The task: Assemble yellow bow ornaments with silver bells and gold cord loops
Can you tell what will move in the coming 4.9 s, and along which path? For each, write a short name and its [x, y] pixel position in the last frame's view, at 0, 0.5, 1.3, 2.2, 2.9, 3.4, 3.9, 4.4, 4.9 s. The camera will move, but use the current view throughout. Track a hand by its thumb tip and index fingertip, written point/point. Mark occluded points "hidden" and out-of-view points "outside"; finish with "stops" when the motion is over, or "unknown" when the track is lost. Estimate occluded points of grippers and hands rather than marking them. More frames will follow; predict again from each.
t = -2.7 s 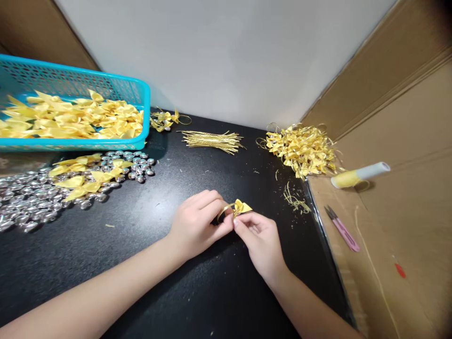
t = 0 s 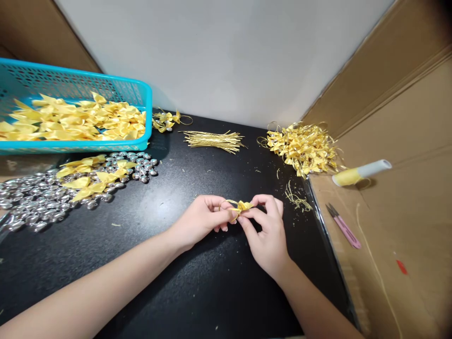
left hand: [239, 215]/[233, 221] [234, 216]/[235, 218] [238, 216]/[232, 220] [244, 213]/[243, 217] [246, 219]/[240, 218] [249, 223]/[243, 217] [248, 220]/[242, 217] [247, 219]/[236, 219] [246, 219]/[240, 217]
right hand: [243, 214]/[237, 218] [247, 216]/[243, 212] [256, 214]/[251, 216] [247, 214]/[249, 213] [252, 217]/[253, 214] [248, 216]/[249, 215] [248, 216]/[249, 216] [255, 214]/[256, 214] [251, 211]/[254, 213]

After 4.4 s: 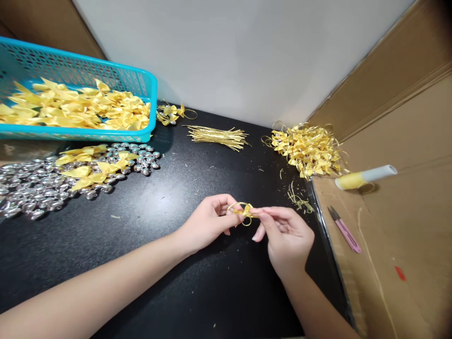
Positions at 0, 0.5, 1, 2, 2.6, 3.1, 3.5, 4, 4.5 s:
left hand: [250, 217]/[239, 217] [248, 217]/[242, 215] [250, 215]/[241, 216] [245, 216]/[238, 218] [245, 216]/[234, 218] [243, 209]/[237, 212] [247, 214]/[241, 211] [244, 218]/[237, 215] [240, 217]/[237, 210]
right hand: [258, 212]/[259, 213] [255, 210]/[258, 211] [255, 212]/[258, 212] [294, 196]/[295, 194] [292, 207]/[299, 203] [289, 202]/[287, 203] [283, 203]/[279, 206] [281, 211]/[279, 216] [279, 207]/[277, 211]

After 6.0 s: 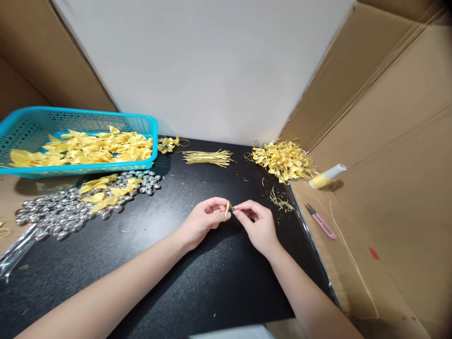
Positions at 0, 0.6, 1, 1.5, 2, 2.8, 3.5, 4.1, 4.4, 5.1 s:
yellow bow with silver bell and gold cord: [227, 210] [228, 213] [228, 214] [231, 224] [229, 224] [225, 225] [224, 222] [224, 222] [225, 224] [227, 226]
left hand: [233, 216]/[227, 210] [230, 221]/[221, 218] [228, 209]/[230, 200] [234, 215]/[236, 218] [232, 215]/[233, 223] [228, 215]/[227, 208] [220, 211]/[224, 212] [222, 210]/[223, 215] [224, 210]/[225, 216] [224, 213]/[225, 220]

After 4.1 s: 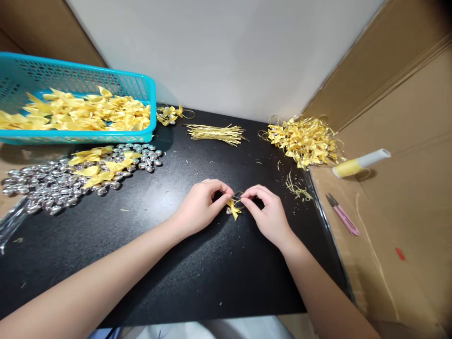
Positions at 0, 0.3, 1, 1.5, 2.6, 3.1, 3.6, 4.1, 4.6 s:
left hand: [231, 194]/[232, 199] [233, 195]/[234, 201] [234, 198]/[234, 205] [238, 203]/[240, 202] [239, 202]/[237, 196] [238, 198]/[235, 194] [239, 202]/[239, 200] [237, 200]/[240, 198] [247, 197]/[246, 188]
right hand: [243, 198]/[242, 202] [243, 198]/[242, 203] [242, 199]/[239, 206] [237, 202]/[235, 207] [235, 215]/[242, 207] [237, 208]/[237, 205] [238, 203]/[236, 207] [242, 200]/[241, 201] [245, 194]/[243, 195]

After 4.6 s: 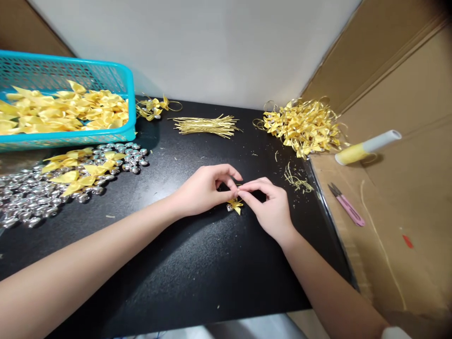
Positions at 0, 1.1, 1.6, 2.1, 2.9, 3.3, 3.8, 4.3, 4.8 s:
yellow bow with silver bell and gold cord: [234, 205] [236, 208] [236, 209] [236, 209] [233, 211] [230, 216] stops
left hand: [241, 194]/[240, 184] [238, 199]/[240, 193] [240, 199]/[242, 191] [240, 198]/[241, 192] [237, 201]/[238, 197] [234, 207]/[237, 201] [235, 208]/[236, 202] [235, 208]/[241, 198] [239, 210]/[237, 211]
right hand: [240, 191]/[236, 192] [239, 189]/[240, 186] [242, 186]/[242, 183] [245, 182]/[247, 179] [249, 180]/[257, 164] stops

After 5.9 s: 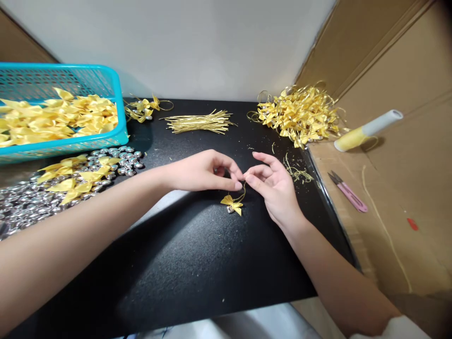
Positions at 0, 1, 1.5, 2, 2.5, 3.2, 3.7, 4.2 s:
pink thread snips: [348, 192] [348, 192] [348, 192] [348, 192] [348, 192] [348, 192] [345, 192] [281, 197]
left hand: [242, 188]/[238, 187] [247, 180]/[248, 188] [247, 179]/[250, 186] [248, 174]/[250, 182] [246, 168]/[245, 179] [239, 170]/[236, 180] [238, 162]/[233, 178] [243, 163]/[229, 181]
right hand: [245, 175]/[254, 156] [234, 196]/[237, 179] [232, 198]/[236, 186] [231, 200]/[233, 186] [232, 201]/[234, 188] [320, 180]/[328, 175] [339, 189]/[344, 196] [284, 201]/[280, 200]

